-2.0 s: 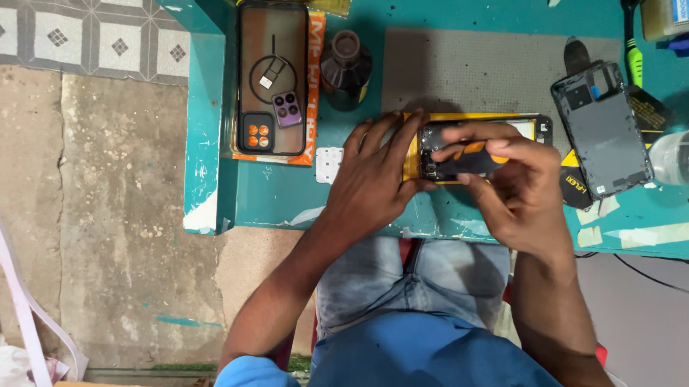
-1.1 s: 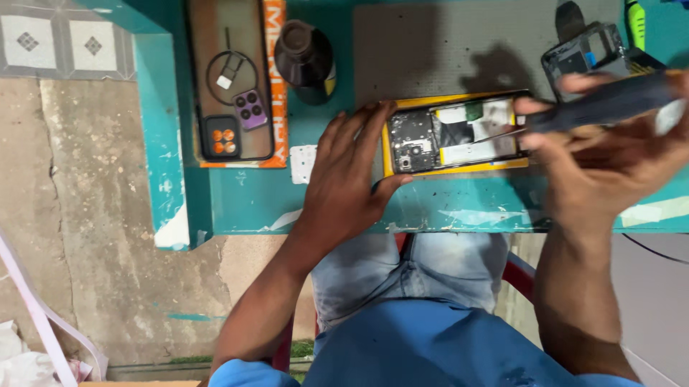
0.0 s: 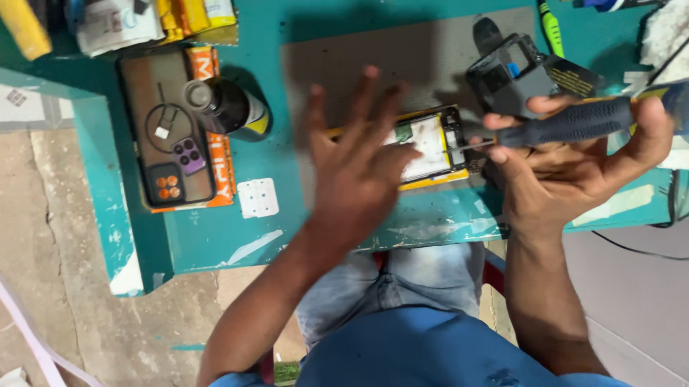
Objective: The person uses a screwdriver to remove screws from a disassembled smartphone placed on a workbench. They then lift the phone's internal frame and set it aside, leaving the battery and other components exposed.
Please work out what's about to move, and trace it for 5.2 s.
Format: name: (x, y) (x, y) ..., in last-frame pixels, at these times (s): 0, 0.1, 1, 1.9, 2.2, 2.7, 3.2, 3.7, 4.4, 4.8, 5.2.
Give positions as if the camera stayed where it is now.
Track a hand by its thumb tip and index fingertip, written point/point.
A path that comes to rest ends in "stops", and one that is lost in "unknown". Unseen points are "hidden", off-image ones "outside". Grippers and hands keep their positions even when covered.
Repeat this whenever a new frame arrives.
black and orange screwdriver: (551, 128) (548, 127) (528, 145) (517, 148) (498, 135) (503, 134) (505, 134) (513, 116) (517, 122) (508, 126) (510, 122)
left hand: (415, 152)/(401, 154) (382, 132)/(376, 131) (349, 117)/(351, 107) (360, 206)/(325, 133) (358, 204)/(322, 134) (360, 200)/(320, 132) stops
right hand: (502, 147)/(633, 125) (505, 146)/(635, 124) (481, 150)/(593, 138) (478, 157)/(573, 137) (460, 155)/(528, 123) (465, 156)/(532, 122) (468, 155)/(536, 120) (479, 142)/(561, 97) (485, 144)/(559, 102) (481, 148)/(554, 110) (472, 154)/(544, 105)

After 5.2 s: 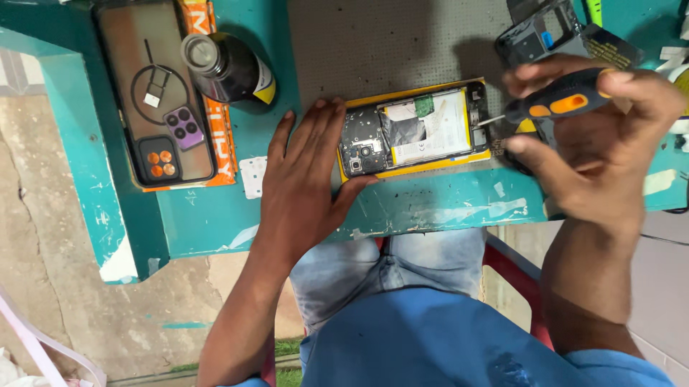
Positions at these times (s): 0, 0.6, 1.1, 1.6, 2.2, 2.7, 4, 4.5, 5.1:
black and orange screwdriver: (547, 102) (546, 99) (544, 105) (544, 106) (565, 126) (554, 142) (544, 135) (539, 132) (531, 146)
right hand: (499, 137)/(591, 83) (504, 128)/(600, 74) (495, 134)/(604, 85) (500, 134)/(583, 84) (521, 144)/(652, 112) (507, 155)/(629, 138) (496, 158)/(579, 117) (506, 145)/(595, 110) (494, 167)/(578, 133)

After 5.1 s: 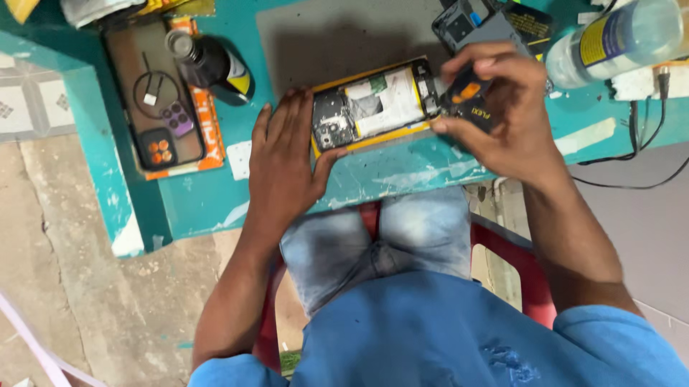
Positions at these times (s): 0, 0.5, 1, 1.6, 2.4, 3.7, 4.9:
black and orange screwdriver: (463, 90) (479, 91) (471, 92) (467, 67) (474, 62) (475, 71) (505, 69)
left hand: (345, 149)/(304, 88) (347, 156)/(308, 97) (345, 149)/(304, 90) (344, 143)/(301, 81) (344, 140)/(302, 78) (345, 139)/(301, 77) (346, 137)/(303, 72)
right hand: (442, 119)/(490, 68) (452, 116)/(515, 67) (448, 125)/(500, 67) (444, 95)/(503, 39) (447, 96)/(507, 36) (443, 100)/(512, 41) (467, 91)/(559, 43)

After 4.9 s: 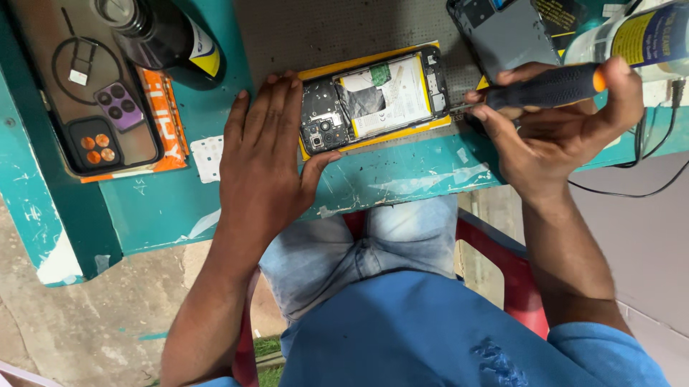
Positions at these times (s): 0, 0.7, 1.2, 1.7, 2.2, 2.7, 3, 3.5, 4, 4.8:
black and orange screwdriver: (530, 91) (523, 99) (516, 88) (500, 115) (490, 103) (499, 94) (500, 87) (510, 90) (511, 78) (504, 88)
right hand: (478, 108)/(607, 75) (475, 111)/(596, 85) (455, 110)/(582, 59) (470, 126)/(539, 99) (457, 121)/(534, 82) (460, 123)/(525, 90) (467, 109)/(533, 61) (465, 121)/(545, 77) (466, 103)/(556, 52) (465, 114)/(537, 64)

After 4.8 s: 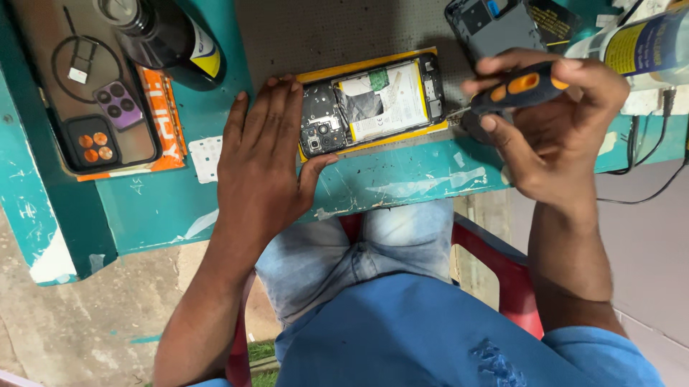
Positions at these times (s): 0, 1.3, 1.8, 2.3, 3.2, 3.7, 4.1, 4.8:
black and orange screwdriver: (509, 91) (516, 83) (508, 89) (511, 84) (525, 73) (514, 76) (506, 76) (502, 78)
right hand: (470, 117)/(543, 69) (473, 112)/(557, 55) (460, 121)/(568, 65) (468, 108)/(563, 60) (480, 95)/(593, 55) (475, 96)/(583, 48) (464, 99)/(567, 58) (487, 88)/(554, 46)

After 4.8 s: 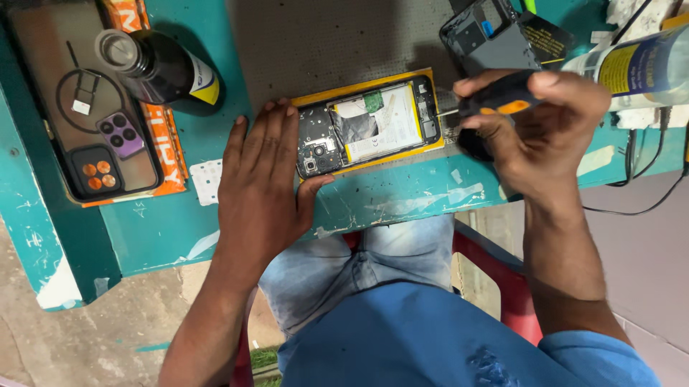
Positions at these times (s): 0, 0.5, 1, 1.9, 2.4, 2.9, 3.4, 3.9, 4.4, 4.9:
black and orange screwdriver: (492, 100) (491, 88) (489, 83) (495, 78) (495, 81) (493, 83) (493, 86) (487, 85) (493, 84) (495, 79)
right hand: (478, 108)/(540, 72) (459, 111)/(522, 67) (454, 123)/(518, 60) (456, 110)/(540, 55) (449, 125)/(545, 56) (451, 118)/(537, 53) (449, 116)/(545, 63) (456, 116)/(537, 36) (451, 123)/(549, 57) (453, 112)/(543, 44)

